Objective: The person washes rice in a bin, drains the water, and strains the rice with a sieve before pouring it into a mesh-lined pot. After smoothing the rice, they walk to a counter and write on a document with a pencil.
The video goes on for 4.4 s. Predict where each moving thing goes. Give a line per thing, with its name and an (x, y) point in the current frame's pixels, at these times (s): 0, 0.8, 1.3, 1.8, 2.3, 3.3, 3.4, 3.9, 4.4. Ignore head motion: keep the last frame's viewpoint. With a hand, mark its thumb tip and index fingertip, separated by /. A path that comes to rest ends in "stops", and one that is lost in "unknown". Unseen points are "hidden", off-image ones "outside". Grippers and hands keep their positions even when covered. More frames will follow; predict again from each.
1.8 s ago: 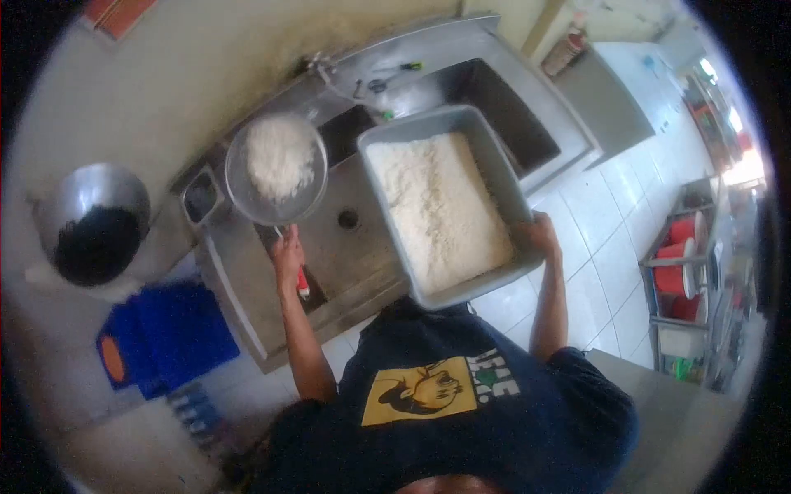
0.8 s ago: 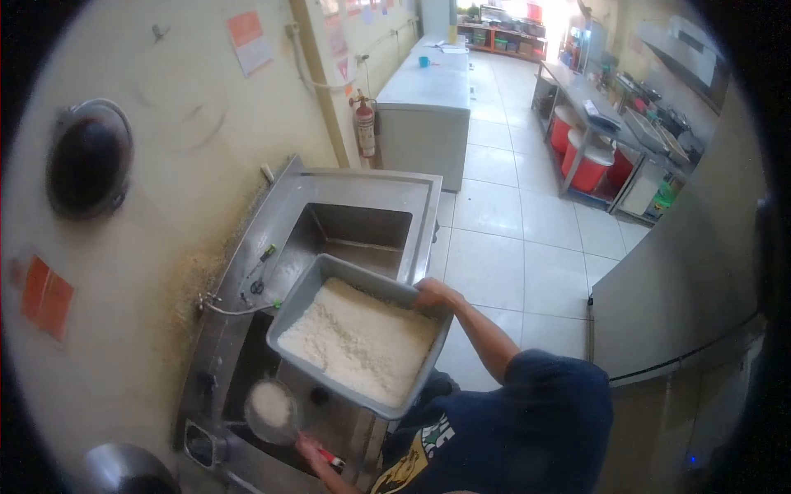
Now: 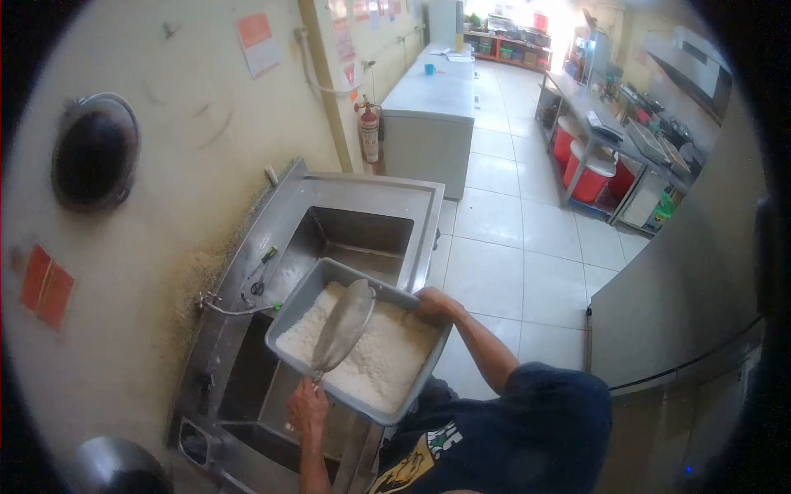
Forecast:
round metal sieve with red handle: (344, 325) (337, 334) (336, 336) (338, 346) (332, 345) (250, 296) (131, 242) (134, 40) (180, 51)
gray plastic bin of rice: (358, 341) (358, 341) (359, 342) (358, 341) (358, 342) (353, 343) (350, 341) (348, 332) (323, 287)
left hand: (321, 381)/(312, 382) (302, 370)/(297, 370) (294, 373)/(290, 372) (295, 372)/(290, 372) (288, 364)/(282, 365) (217, 356)/(213, 360) (150, 315)/(141, 324) (131, 86)/(123, 96) (181, 85)/(172, 92)
right hand: (418, 312)/(416, 302) (417, 309)/(414, 303) (417, 310)/(413, 302) (416, 311)/(413, 303) (418, 312)/(412, 302) (409, 314)/(408, 308) (407, 315)/(406, 310) (414, 310)/(417, 305) (404, 281)/(409, 284)

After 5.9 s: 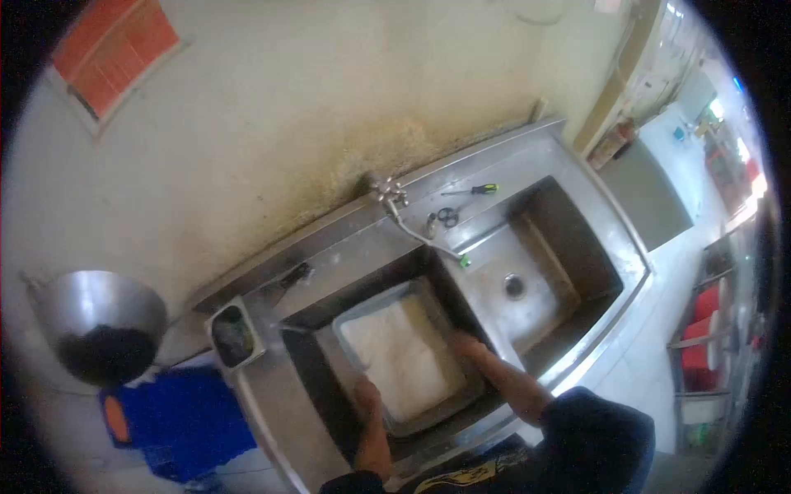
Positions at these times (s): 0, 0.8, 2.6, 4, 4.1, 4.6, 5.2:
left hand: (363, 370)/(363, 373) (372, 361)/(374, 371) (43, 377)/(44, 381) unknown
right hand: (439, 338)/(444, 331) (385, 193)/(381, 182) (448, 480)/(452, 483) unknown

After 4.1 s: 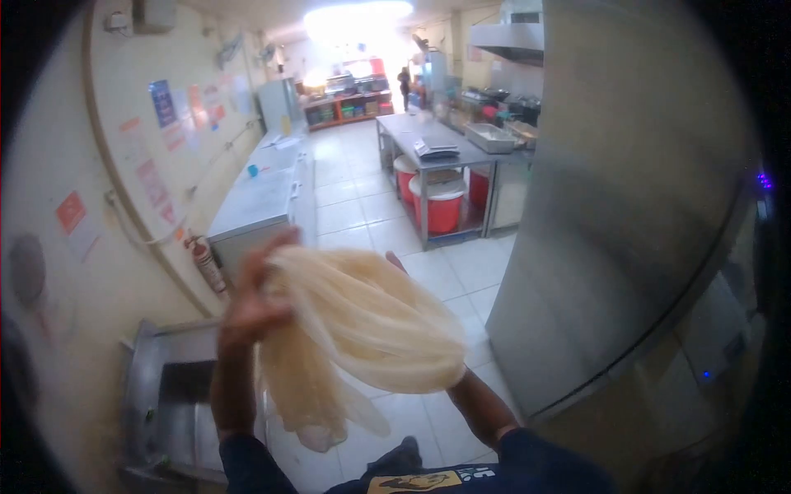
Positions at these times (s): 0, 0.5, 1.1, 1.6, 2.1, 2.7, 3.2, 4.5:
cream mesh net cloth: (346, 327) (393, 161) (354, 116) (343, 100) (338, 98) (336, 93) (341, 87) (390, 76)
left hand: (275, 292)/(275, 244) (345, 134)/(349, 129) (323, 105)/(323, 105) (321, 86)/(318, 88) (318, 97)/(317, 97) (321, 90)/(318, 89) (331, 86)/(329, 86) (382, 73)/(382, 72)
right hand: (388, 336)/(386, 294) (429, 134)/(428, 135) (373, 94)/(375, 96) (364, 90)/(364, 90) (357, 93)/(358, 92) (352, 87)/(355, 86) (362, 77)/(363, 77) (407, 70)/(408, 70)

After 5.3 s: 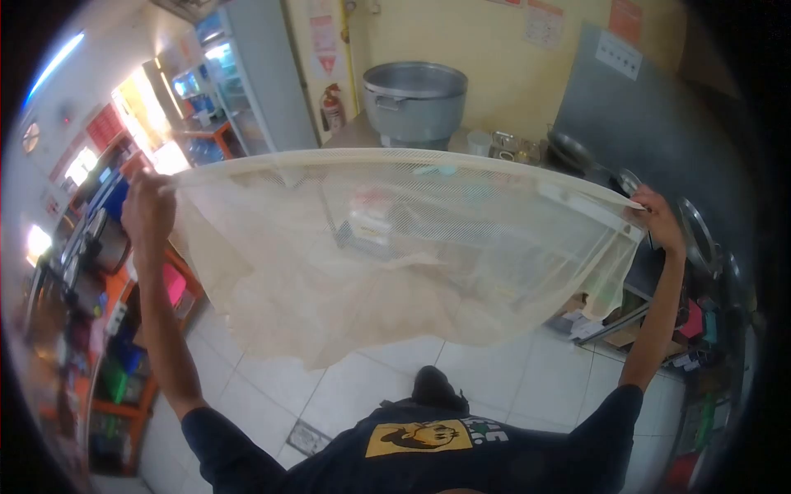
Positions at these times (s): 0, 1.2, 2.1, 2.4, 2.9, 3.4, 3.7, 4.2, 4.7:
cream mesh net cloth: (402, 247) (402, 46) (406, 86) (404, 84) (399, 85) (407, 102) (411, 100) (411, 107) (419, 113)
left hand: (163, 185)/(163, 174) (371, 9)/(375, 3) (401, 58)/(401, 56) (380, 71)/(380, 64) (393, 69)/(393, 63) (406, 98)/(408, 89) (399, 93)/(403, 87) (414, 89)/(418, 86) (421, 103)/(428, 95)
right hand: (628, 210)/(630, 210) (498, 31)/(502, 29) (458, 76)/(462, 75) (420, 86)/(429, 80) (429, 73)/(435, 71) (412, 99)/(422, 102) (411, 110)/(419, 114) (422, 96)/(428, 96) (428, 107)/(438, 100)

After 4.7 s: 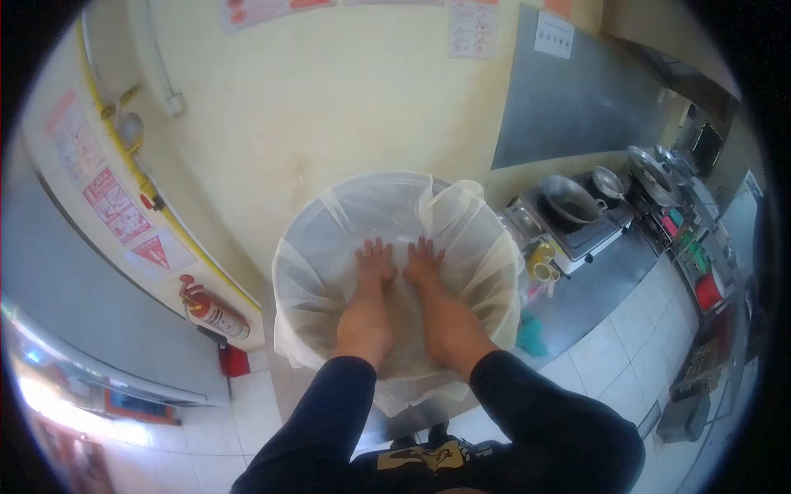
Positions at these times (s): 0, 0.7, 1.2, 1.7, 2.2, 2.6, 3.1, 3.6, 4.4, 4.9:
left hand: (393, 266)/(388, 239) (317, 197)/(306, 189) (379, 298)/(367, 278) (380, 286)/(365, 260) (411, 252)/(397, 225) (395, 238)/(389, 234) (401, 422)/(393, 415) outside outside (665, 473)/(660, 472)
right hand: (409, 267)/(414, 239) (447, 167)/(460, 170) (426, 279)/(430, 264) (431, 315)/(436, 321) (437, 263)/(447, 263) (444, 210)/(442, 213) (448, 356)/(428, 352) outside outside unknown

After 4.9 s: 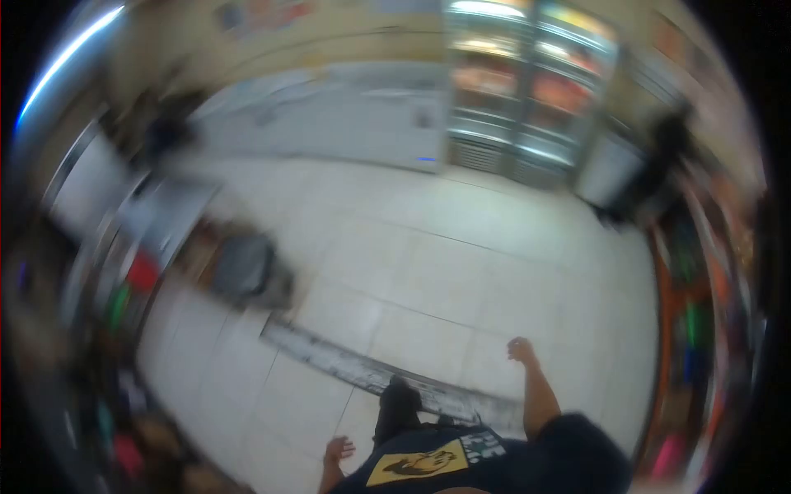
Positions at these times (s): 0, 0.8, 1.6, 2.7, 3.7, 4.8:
left hand: (345, 434)/(347, 436) (276, 218)/(280, 228) (229, 153)/(232, 160) (222, 133)/(224, 133) (238, 121)/(239, 124) (237, 120)/(238, 123)
right hand: (509, 344)/(509, 342) (389, 213)/(393, 213) (303, 132)/(306, 133) (276, 86)/(277, 87) (279, 88)/(280, 89) (289, 80)/(290, 79)

